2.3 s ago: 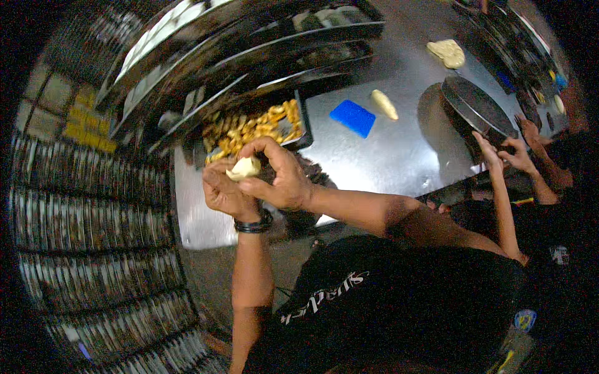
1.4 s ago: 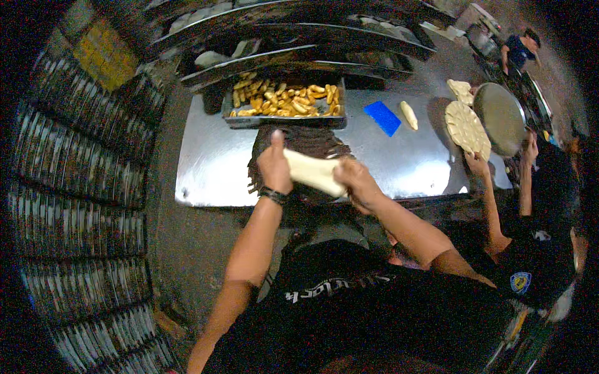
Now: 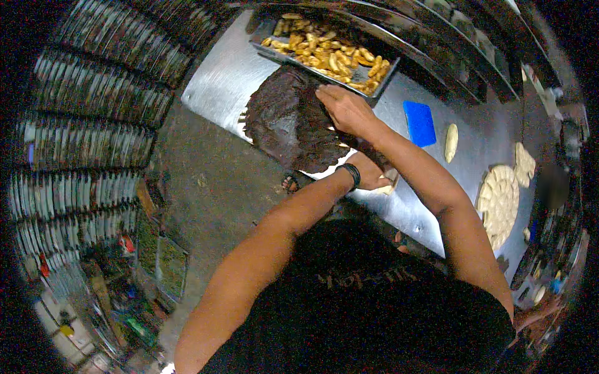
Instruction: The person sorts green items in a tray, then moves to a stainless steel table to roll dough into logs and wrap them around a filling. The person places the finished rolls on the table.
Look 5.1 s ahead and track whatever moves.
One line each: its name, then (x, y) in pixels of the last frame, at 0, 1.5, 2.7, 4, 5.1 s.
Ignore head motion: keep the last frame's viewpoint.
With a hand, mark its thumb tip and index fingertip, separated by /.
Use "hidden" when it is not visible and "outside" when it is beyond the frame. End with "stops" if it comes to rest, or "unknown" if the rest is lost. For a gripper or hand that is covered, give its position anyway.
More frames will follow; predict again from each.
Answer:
pale dough piece: (383, 186) (391, 166) (391, 166) (392, 161) (382, 181)
left hand: (386, 181)/(388, 160) (320, 142)/(324, 135) (380, 134)/(383, 120) (377, 194)/(387, 168) (360, 214)/(373, 186)
right hand: (329, 107)/(319, 93) (397, 164)/(396, 159) (404, 151)/(404, 143) (389, 182)/(393, 167) (373, 211)/(380, 188)

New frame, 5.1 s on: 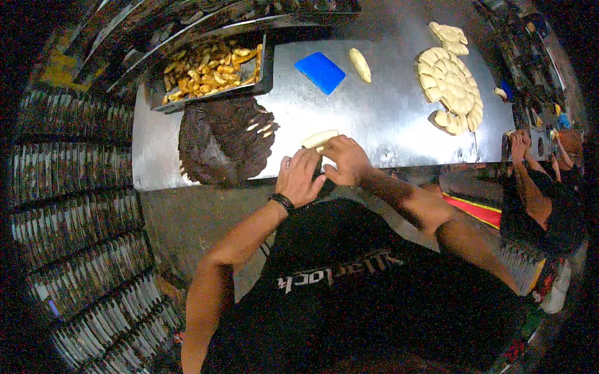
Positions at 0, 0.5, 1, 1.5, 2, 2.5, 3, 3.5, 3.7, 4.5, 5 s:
pale dough piece: (320, 139) (311, 148) (300, 137) (367, 75) (374, 61) stops
pale dough piece: hidden hidden hidden hidden hidden (431, 93) (342, 131) (259, 272) (267, 270) (345, 131) (353, 135)
left hand: (323, 180)/(317, 150) (307, 191)/(310, 176) (286, 175)/(285, 162) (305, 145)/(303, 135) (308, 147)/(305, 140) (306, 144)/(302, 139) (312, 117)/(318, 113) (212, 294)/(237, 285) (216, 275)/(238, 276) (340, 126)/(321, 112) (357, 138)/(341, 128)
right hand: (332, 170)/(323, 147) (305, 133)/(313, 130) (297, 134)/(302, 106) (361, 68)/(359, 64) (395, 54)/(391, 53) (432, 101)/(427, 93) (354, 129)/(354, 113) (238, 234)/(253, 245) (264, 249)/(280, 247) (368, 177)/(362, 155) (258, 141)/(247, 144)

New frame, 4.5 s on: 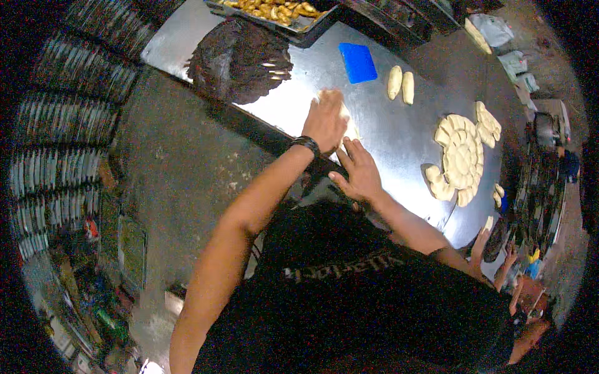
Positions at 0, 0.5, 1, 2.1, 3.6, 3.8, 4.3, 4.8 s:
yellow banana slice: hidden hidden hidden (312, 10) (330, 111) hidden hidden hidden
lump of chocolate filling: hidden hidden (288, 75) (333, 108) hidden hidden hidden hidden
left hand: (342, 118)/(336, 97) (349, 140)/(342, 123) (354, 142)/(352, 117) (298, 101)/(297, 96) (320, 114)/(323, 108) (335, 139)/(339, 126) (355, 164)/(343, 132) (359, 174)/(345, 142)
right hand: (336, 174)/(344, 153) (268, 80)/(258, 76) (293, 65)/(290, 63) (313, 16)/(316, 11) (342, 110)/(329, 99) (350, 127)/(342, 116) (351, 148)/(345, 129) (352, 156)/(345, 134)

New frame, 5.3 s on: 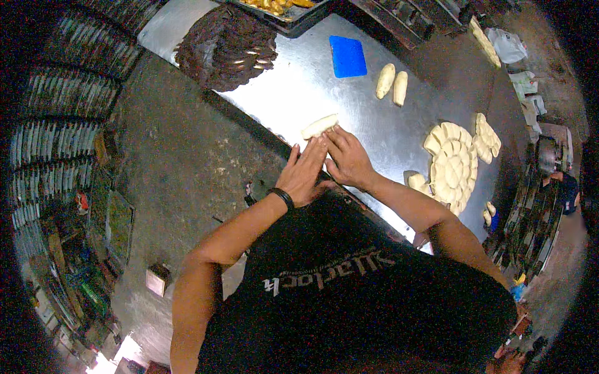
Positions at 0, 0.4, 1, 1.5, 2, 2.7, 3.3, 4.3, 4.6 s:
pale dough piece: (320, 126) (320, 126) (317, 133) (315, 139) (409, 96) stops
pale dough piece: hidden hidden hidden hidden hidden hidden hidden (208, 104) (219, 110)
left hand: (331, 175)/(325, 138) (328, 180)/(325, 145) (252, 168)/(256, 154) (272, 131)/(276, 122) (293, 120)/(295, 111) (334, 105)/(336, 96) (288, 104)/(291, 102) (185, 58)/(208, 65) (203, 79)/(221, 87)
right hand: (329, 153)/(325, 131) (332, 154)/(326, 133) (313, 145)/(314, 125) (315, 146)/(320, 130) (401, 140)/(409, 134) (409, 142)/(413, 132) (402, 137)/(409, 135) (237, 69)/(231, 99) (217, 95)/(225, 99)

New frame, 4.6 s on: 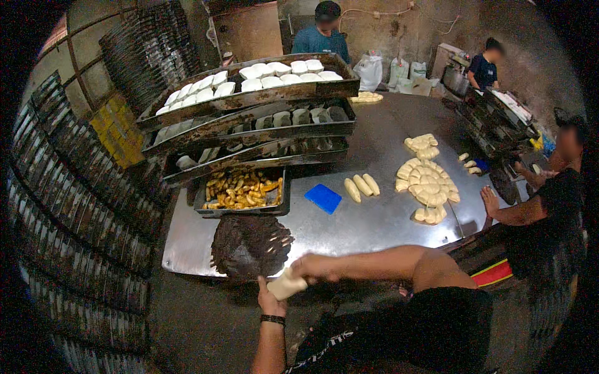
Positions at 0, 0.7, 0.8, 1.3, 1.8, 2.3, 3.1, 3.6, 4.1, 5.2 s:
pale dough piece: (286, 284) (329, 242) (329, 238) (331, 240) (330, 237) (334, 240) (328, 245) stops
yellow banana slice: hidden hidden hidden hidden hidden (251, 197) (321, 236) stops
lump of chocolate filling: hidden hidden hidden hidden hidden hidden hidden hidden (272, 243) (330, 243)
left hand: (257, 275)/(272, 273) (341, 245)/(331, 229) (343, 248)/(333, 232) (345, 251)/(330, 231) (343, 248)/(328, 231) (348, 248)/(330, 228) (339, 288)/(334, 277) outside (269, 359)/(271, 360) (313, 236)/(310, 232)
right hand: (286, 270)/(289, 273) (354, 276)/(350, 267) (347, 255)/(342, 254) (247, 201)/(233, 186) (222, 204)/(224, 200) (248, 199)/(248, 195) (332, 231)/(325, 227) (256, 237)/(246, 235) (273, 239)/(273, 236) (323, 229)/(317, 226)

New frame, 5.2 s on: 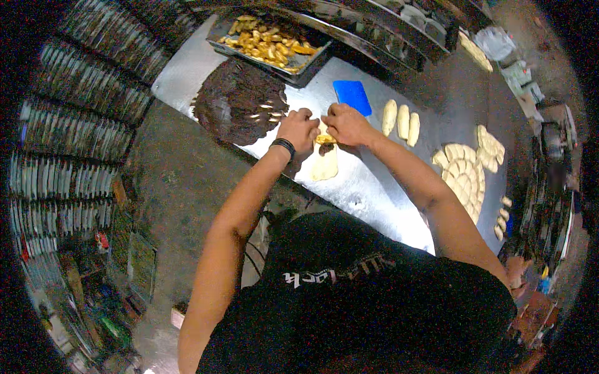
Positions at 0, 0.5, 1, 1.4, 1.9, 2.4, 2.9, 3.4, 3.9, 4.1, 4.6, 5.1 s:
pale dough piece: (325, 156) (326, 155) (328, 153) (328, 158) (326, 157) (324, 160) (323, 169) (315, 181) (319, 184) (320, 185) (440, 130) (415, 144)
left hand: (315, 129)/(316, 122) (318, 129)/(318, 128) (321, 185)/(322, 166) (323, 185)/(323, 165) (326, 203)/(326, 173) (323, 204)/(320, 173) (316, 208)/(318, 178) (308, 221)/(320, 205) (275, 212)/(283, 199) (283, 182)/(290, 172) (300, 153)/(304, 146) (300, 152)/(302, 145)
right hand: (331, 129)/(328, 121) (332, 130)/(329, 122) (330, 184)/(329, 165) (332, 187)/(330, 166) (331, 192)/(331, 168) (327, 203)/(325, 177) (328, 206)/(325, 179) (317, 176)/(323, 171) (310, 157)/(323, 135) (317, 192)/(326, 171) (436, 139)/(447, 135) (439, 164)/(439, 152)

